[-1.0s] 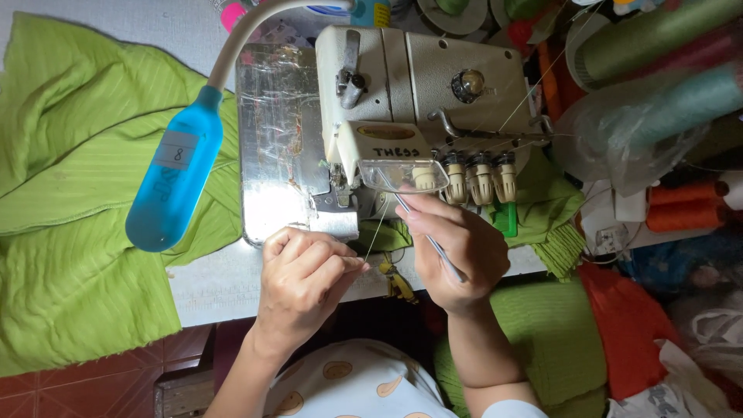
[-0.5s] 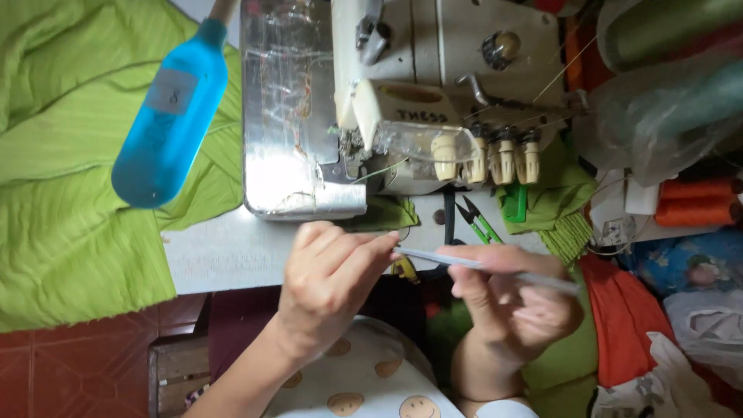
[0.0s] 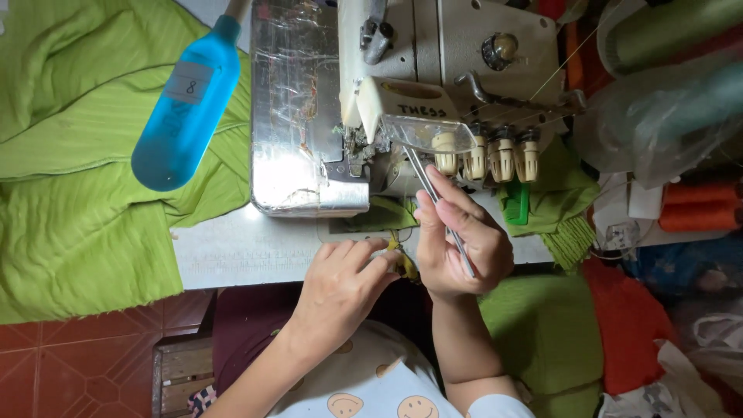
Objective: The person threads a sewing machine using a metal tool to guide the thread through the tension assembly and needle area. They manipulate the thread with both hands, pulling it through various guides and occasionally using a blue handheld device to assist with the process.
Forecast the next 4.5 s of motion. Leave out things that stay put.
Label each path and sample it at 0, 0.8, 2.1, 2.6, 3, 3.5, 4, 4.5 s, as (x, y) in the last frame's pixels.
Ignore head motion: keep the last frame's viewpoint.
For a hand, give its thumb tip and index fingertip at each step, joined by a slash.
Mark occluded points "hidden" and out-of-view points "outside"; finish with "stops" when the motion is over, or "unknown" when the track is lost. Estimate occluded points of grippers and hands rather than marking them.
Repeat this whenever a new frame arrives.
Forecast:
metal tweezers: (441, 212) (448, 244) (531, 276) (518, 278) (507, 246) (514, 232) (540, 264) (489, 204)
left hand: (396, 268)/(392, 257) (375, 215)/(372, 190) (397, 241)/(379, 263) (437, 178)/(370, 170) (392, 192)/(365, 205) (372, 147)/(376, 142) (436, 158)/(394, 184) (385, 204)/(370, 183)
right hand: (418, 195)/(445, 209) (427, 239)/(460, 249) (526, 273)/(554, 278) (516, 280)/(540, 282) (524, 260)/(526, 239) (514, 243)/(533, 225) (537, 266)/(550, 258) (479, 197)/(489, 200)

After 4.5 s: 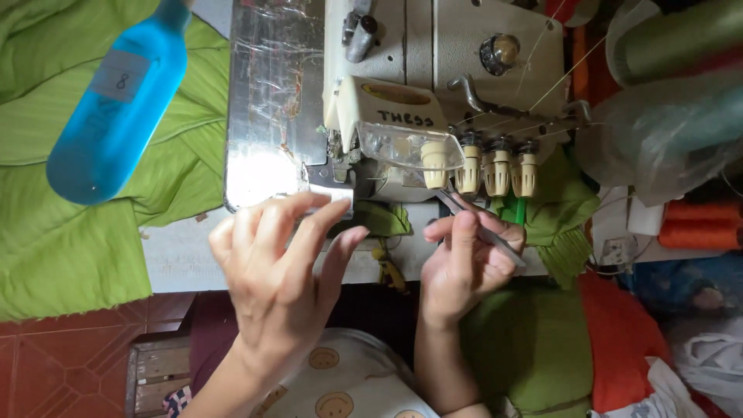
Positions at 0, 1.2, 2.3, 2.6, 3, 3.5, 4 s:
metal tweezers: (478, 226) (519, 284) (450, 279) (447, 277) (465, 302) (469, 229) (462, 222)
light green sewing thread: hidden (380, 211) (385, 203) (392, 209) (354, 226) hidden hidden
left hand: (361, 227)/(347, 203) (345, 277)/(346, 283) (363, 228)/(363, 204) (365, 230)/(368, 208) (306, 209)/(333, 208) (313, 228)/(304, 213) (307, 213)/(310, 215)
right hand: (468, 218)/(479, 222) (522, 299)/(549, 283) (435, 279)/(460, 279) (433, 276)/(455, 282) (443, 301)/(466, 309) (448, 219)/(449, 222) (438, 216)/(444, 221)

